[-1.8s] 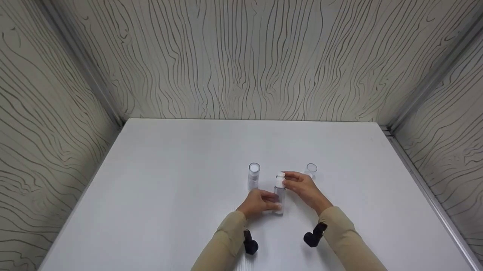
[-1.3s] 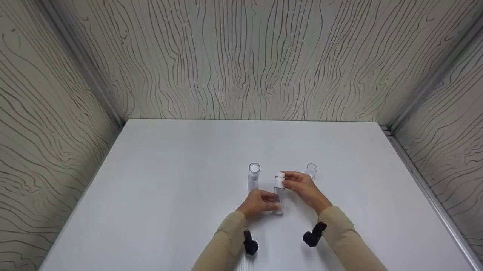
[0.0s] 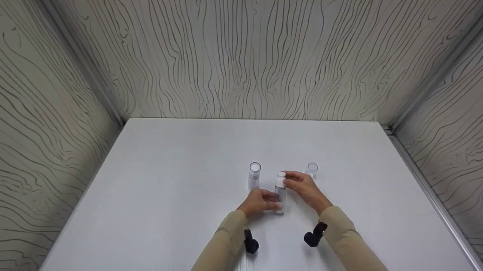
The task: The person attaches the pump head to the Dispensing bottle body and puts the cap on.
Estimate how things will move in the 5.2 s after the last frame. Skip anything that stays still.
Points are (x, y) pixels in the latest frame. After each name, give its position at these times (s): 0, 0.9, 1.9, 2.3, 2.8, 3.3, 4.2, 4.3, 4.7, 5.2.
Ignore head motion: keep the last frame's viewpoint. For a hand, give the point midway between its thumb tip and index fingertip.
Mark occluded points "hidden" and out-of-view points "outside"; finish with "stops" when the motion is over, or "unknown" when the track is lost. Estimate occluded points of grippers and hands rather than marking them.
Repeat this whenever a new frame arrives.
right hand: (288, 183) (286, 184) (285, 185) (286, 183) (286, 185) (286, 185) (286, 186) (286, 185) (290, 182) (299, 182)

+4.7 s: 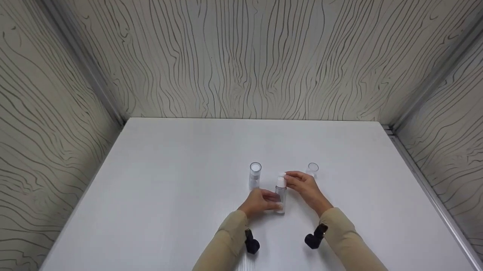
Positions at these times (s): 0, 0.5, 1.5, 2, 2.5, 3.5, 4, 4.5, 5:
clear plastic cap: (312, 170) (312, 170) (312, 170) (311, 170) (312, 170) (308, 170) (304, 169) (301, 172) (299, 175)
right hand: (290, 182) (299, 182) (320, 180) (319, 178) (319, 176) (316, 176) (313, 174) (311, 178) (309, 181)

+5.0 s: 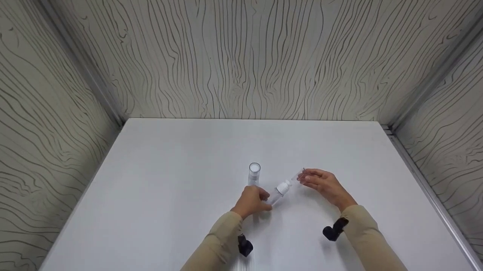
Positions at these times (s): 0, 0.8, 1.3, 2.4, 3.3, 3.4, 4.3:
clear dispensing bottle body: (274, 198) (274, 198) (275, 198) (278, 198) (280, 199) (281, 200) (287, 194)
white pump head: (285, 186) (285, 186) (287, 187) (287, 185) (289, 186) (290, 186) (294, 179)
clear plastic cap: (298, 175) (297, 177) (296, 179) (288, 185) (289, 185) (290, 185) (294, 178)
left hand: (276, 210) (276, 210) (277, 211) (280, 209) (285, 210) (284, 210) (292, 205)
right hand: (308, 181) (308, 183) (305, 185) (296, 190) (297, 190) (298, 191) (311, 182)

